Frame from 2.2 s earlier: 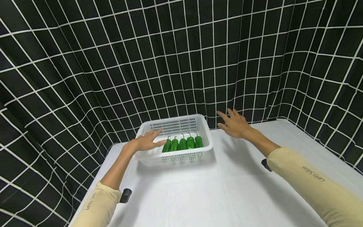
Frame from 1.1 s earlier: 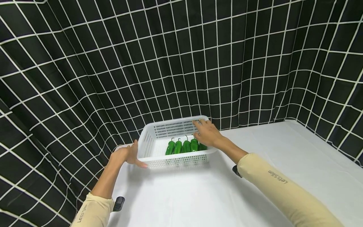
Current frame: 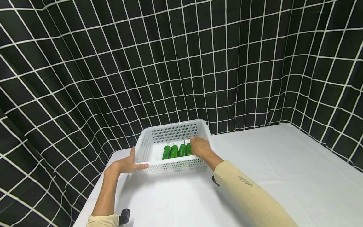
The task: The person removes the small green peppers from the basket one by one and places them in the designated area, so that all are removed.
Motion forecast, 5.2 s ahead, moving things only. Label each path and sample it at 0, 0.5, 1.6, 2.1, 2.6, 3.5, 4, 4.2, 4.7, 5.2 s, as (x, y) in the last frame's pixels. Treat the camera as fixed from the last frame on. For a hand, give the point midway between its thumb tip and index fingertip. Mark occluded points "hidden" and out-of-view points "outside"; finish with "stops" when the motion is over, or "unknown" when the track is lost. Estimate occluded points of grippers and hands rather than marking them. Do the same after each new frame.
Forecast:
small green pepper: hidden hidden (188, 135) (193, 129) (202, 126) (216, 129) (216, 137) (216, 140) (217, 146) (217, 147)
right hand: (197, 149) (196, 150) (195, 141) (199, 134) (208, 124) (222, 125) (221, 133) (222, 136) (219, 142) (219, 143)

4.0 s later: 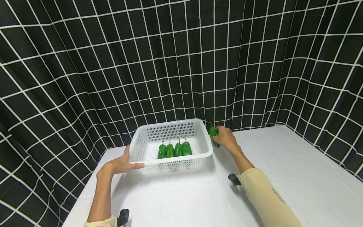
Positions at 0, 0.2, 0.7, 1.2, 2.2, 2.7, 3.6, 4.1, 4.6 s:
small green pepper: (214, 137) (214, 140) (215, 146) stops
right hand: (219, 133) (219, 136) (216, 142) (216, 143) (212, 128) (198, 135) (187, 147) stops

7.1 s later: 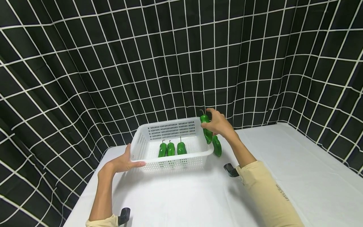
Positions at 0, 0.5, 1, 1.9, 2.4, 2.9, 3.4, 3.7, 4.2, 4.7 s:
small green pepper: (207, 129) (215, 128) (225, 135) (225, 146) stops
right hand: (209, 117) (217, 116) (225, 127) (227, 138) (226, 138) (227, 139) (227, 137) (226, 137) (220, 126) (206, 125)

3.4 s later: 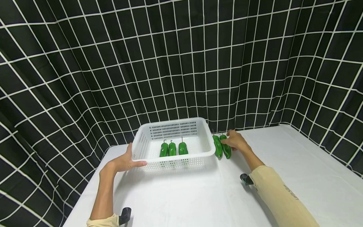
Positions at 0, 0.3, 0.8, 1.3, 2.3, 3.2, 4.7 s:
right hand: (229, 138) (228, 138) (222, 127) (208, 125) (186, 147) (185, 148) (183, 144)

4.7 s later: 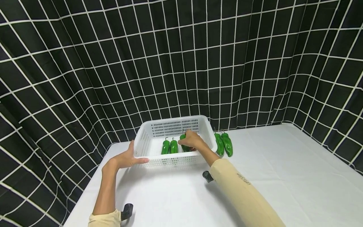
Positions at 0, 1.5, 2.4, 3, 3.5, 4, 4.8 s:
small green pepper: (185, 143) (187, 133) (194, 130) (211, 129) (222, 129) (235, 135) (237, 144)
right hand: (185, 142) (190, 127) (196, 123) (213, 120) (227, 120) (239, 128) (241, 137)

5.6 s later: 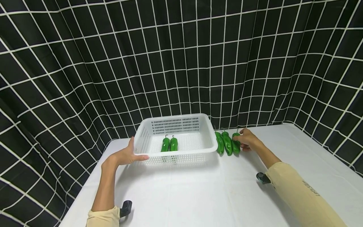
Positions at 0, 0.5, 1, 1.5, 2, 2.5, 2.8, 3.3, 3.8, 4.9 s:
right hand: (241, 136) (242, 135) (235, 126) (215, 121) (187, 127) (179, 138) (179, 140) (177, 147) (179, 145) (179, 143)

